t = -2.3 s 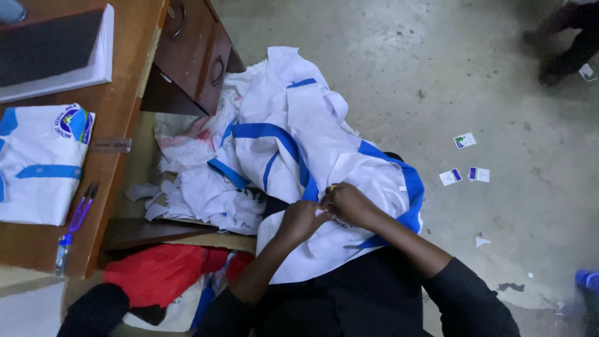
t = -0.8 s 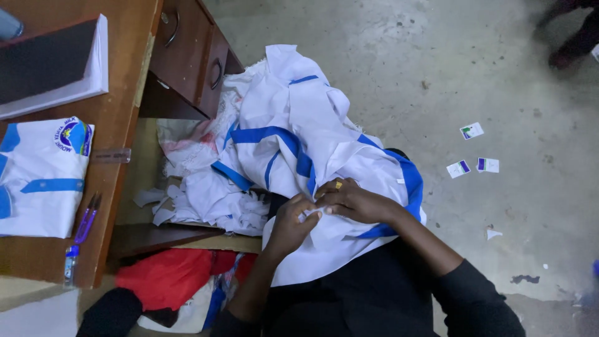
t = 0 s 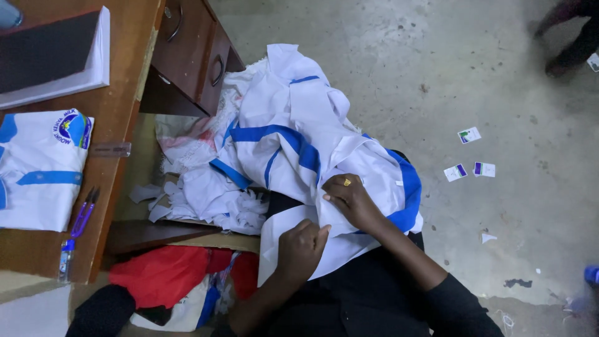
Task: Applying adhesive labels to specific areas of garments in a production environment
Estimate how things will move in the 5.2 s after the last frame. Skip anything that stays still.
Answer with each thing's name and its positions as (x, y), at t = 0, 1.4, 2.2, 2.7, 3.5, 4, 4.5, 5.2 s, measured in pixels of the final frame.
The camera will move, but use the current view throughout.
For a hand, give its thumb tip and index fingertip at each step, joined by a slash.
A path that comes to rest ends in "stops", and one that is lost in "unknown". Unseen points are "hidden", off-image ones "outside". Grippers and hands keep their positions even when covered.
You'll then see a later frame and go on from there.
white polo shirt with blue trim: (326, 180) (330, 187) (336, 182) (333, 178) (333, 181) (339, 183) stops
bunch of white backing scraps: (323, 223) (317, 260) (354, 217) (354, 218) (340, 219) (364, 198) (340, 209) (341, 230)
left hand: (324, 227)/(314, 238) (314, 216)/(317, 209) (355, 215)/(356, 212) (358, 215)/(357, 213) (343, 214)/(341, 217) (360, 205)/(376, 187) (352, 180)/(347, 182) (363, 195)/(362, 192)
right hand: (324, 199)/(325, 197) (321, 222)/(325, 224) (351, 234)/(354, 238) (361, 223)/(368, 216) (417, 216)/(405, 202) (378, 208)/(373, 200) (370, 231)/(358, 223) (386, 198)/(376, 193)

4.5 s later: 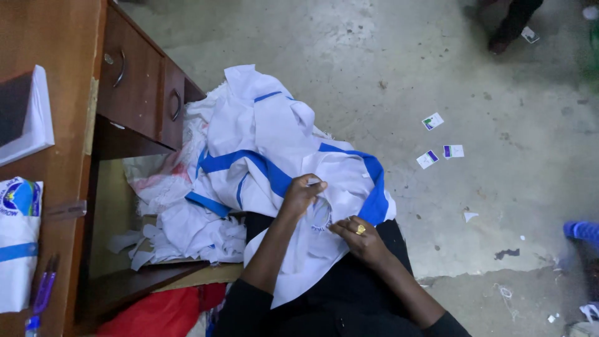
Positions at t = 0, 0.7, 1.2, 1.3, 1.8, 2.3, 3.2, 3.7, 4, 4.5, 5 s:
white polo shirt with blue trim: (304, 187) (306, 187) (307, 185) (307, 185) (303, 182) (303, 183) (307, 183) (300, 185) (300, 182) (293, 175) (308, 182)
bunch of white backing scraps: (315, 211) (317, 234) (306, 227) (302, 227) (323, 227) (320, 225) (316, 195) (317, 196) (321, 193) (306, 188) (320, 187)
left hand: (323, 180)/(318, 182) (334, 195)/(332, 191) (319, 192)/(322, 185) (323, 191)/(323, 186) (320, 173)/(321, 177) (321, 173)/(320, 176) (321, 200)/(325, 191) (316, 197)/(329, 187) (331, 197)/(328, 186) (318, 191)/(313, 187) (334, 192)/(333, 182)
right hand: (343, 231)/(331, 224) (355, 195)/(345, 191) (324, 196)/(331, 186) (325, 193)/(330, 187) (330, 201)/(329, 201) (325, 194)/(331, 189) (359, 174)/(351, 170) (335, 186)/(340, 179) (337, 187)/(336, 189) (458, 166)/(450, 175) (341, 184)/(343, 187)

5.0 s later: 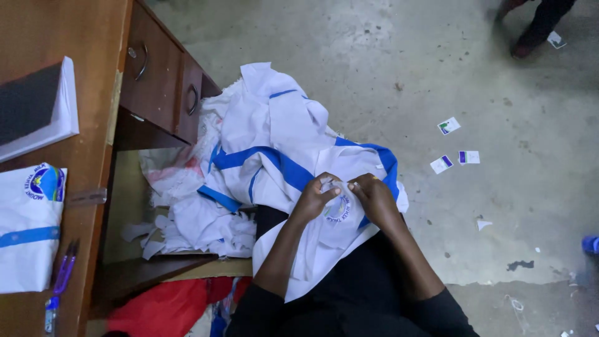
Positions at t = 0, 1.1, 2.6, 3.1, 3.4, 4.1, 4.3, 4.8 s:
white polo shirt with blue trim: (314, 183) (306, 177) (310, 183) (308, 178) (307, 178) (303, 178) (305, 171) (302, 176)
bunch of white backing scraps: (326, 188) (318, 170) (289, 209) (303, 276) (299, 280) (300, 284) (376, 288) (266, 223)
white backing strip: hidden (480, 302) (351, 249) (350, 239) (350, 246) (348, 241) (348, 240) (346, 236)
left hand: (340, 193)/(339, 184) (329, 178)/(330, 176) (296, 169)/(289, 166) (319, 225)/(325, 205) (329, 223)/(323, 227) (321, 230)/(323, 223) (364, 275)/(366, 273) (251, 195)/(258, 203)
right hand: (347, 185)/(350, 189) (456, 251)/(455, 251) (342, 207)/(346, 207) (353, 196)/(353, 196) (342, 199)/(344, 196) (322, 201)/(333, 202) (337, 175)/(342, 183) (356, 179)/(346, 180)

